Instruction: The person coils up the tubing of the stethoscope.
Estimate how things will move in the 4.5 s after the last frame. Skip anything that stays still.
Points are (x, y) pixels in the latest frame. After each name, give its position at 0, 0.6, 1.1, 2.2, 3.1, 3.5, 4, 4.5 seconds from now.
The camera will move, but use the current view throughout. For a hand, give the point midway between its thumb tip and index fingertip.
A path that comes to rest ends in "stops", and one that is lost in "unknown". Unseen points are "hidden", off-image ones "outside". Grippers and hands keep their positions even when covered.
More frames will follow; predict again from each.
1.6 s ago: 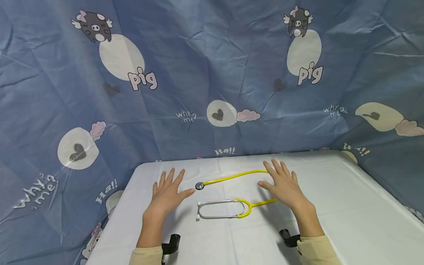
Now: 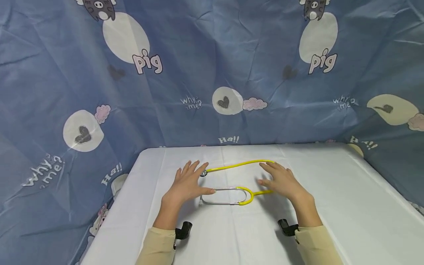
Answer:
yellow stethoscope: (250, 193) (250, 193) (250, 193) (252, 194) (251, 190) (250, 185) (247, 177) (243, 172)
left hand: (206, 176) (212, 180) (218, 188) (221, 197) (219, 196) (219, 194) (219, 191) (218, 185)
right hand: (255, 172) (256, 177) (257, 184) (257, 192) (259, 189) (257, 184) (252, 177) (248, 180)

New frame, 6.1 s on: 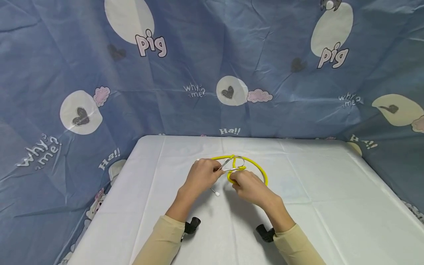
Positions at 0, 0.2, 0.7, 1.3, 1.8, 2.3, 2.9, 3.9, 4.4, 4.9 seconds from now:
yellow stethoscope: (235, 165) (235, 166) (237, 165) (240, 183) (242, 185) (248, 188) (249, 180) (233, 163) (232, 164) (231, 166)
left hand: (216, 174) (217, 176) (221, 179) (226, 187) (228, 190) (236, 191) (237, 184) (223, 164) (222, 164) (221, 167)
right hand: (233, 185) (233, 185) (234, 182) (234, 179) (236, 174) (244, 171) (246, 169) (234, 179) (233, 182) (236, 182)

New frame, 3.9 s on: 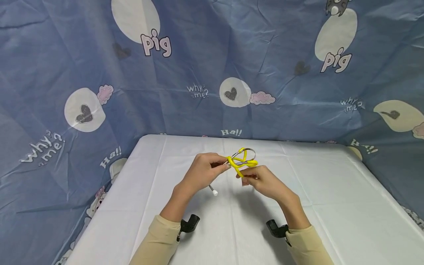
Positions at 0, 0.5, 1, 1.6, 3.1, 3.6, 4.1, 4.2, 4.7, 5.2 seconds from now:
yellow stethoscope: (236, 164) (234, 165) (233, 167) (236, 173) (257, 190) (252, 177) (241, 162) (234, 157) (224, 153) (216, 149)
left hand: (225, 165) (225, 165) (223, 168) (225, 175) (247, 193) (243, 180) (231, 166) (226, 162) (215, 156) (208, 153)
right hand: (236, 180) (234, 184) (238, 183) (240, 184) (251, 178) (248, 171) (242, 173) (239, 174) (237, 179) (245, 185)

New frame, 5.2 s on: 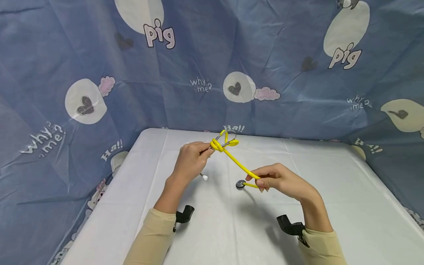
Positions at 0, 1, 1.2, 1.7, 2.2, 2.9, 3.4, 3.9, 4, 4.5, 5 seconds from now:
yellow stethoscope: (219, 146) (253, 180) (262, 188) (265, 195) (260, 187) (257, 182) (250, 171) (242, 165) (241, 166) (239, 167) (238, 169)
left hand: (211, 149) (241, 183) (248, 193) (251, 198) (245, 192) (246, 185) (240, 174) (232, 168) (232, 168) (230, 171) (228, 174)
right hand: (248, 183) (268, 165) (270, 160) (266, 153) (253, 147) (247, 159) (249, 168) (249, 183) (249, 186) (251, 197) (253, 196)

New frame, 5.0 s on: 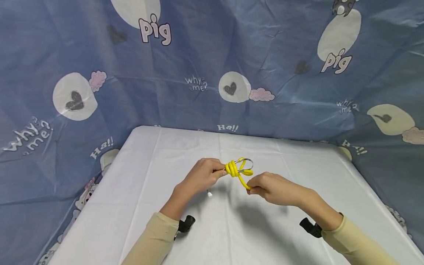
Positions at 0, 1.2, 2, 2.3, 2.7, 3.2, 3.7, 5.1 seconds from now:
yellow stethoscope: (234, 169) (242, 181) (244, 171) (241, 169) (240, 167) (235, 160) (224, 154) (243, 167)
left hand: (223, 174) (229, 186) (233, 175) (230, 172) (229, 170) (223, 165) (214, 161) (227, 174)
right hand: (248, 196) (239, 169) (240, 166) (244, 170) (242, 171) (237, 174) (237, 182) (251, 173)

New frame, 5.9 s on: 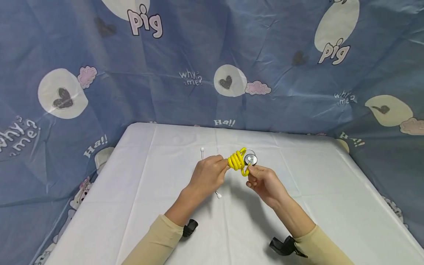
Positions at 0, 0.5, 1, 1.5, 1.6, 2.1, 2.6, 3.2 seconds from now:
yellow stethoscope: (238, 160) (241, 163) (242, 164) (243, 164) (242, 164) (240, 164) (234, 168) (229, 178)
left hand: (221, 169) (223, 170) (224, 171) (225, 171) (225, 170) (224, 170) (219, 170) (212, 179)
right hand: (245, 171) (243, 167) (244, 162) (247, 159) (246, 159) (246, 158) (242, 164) (236, 174)

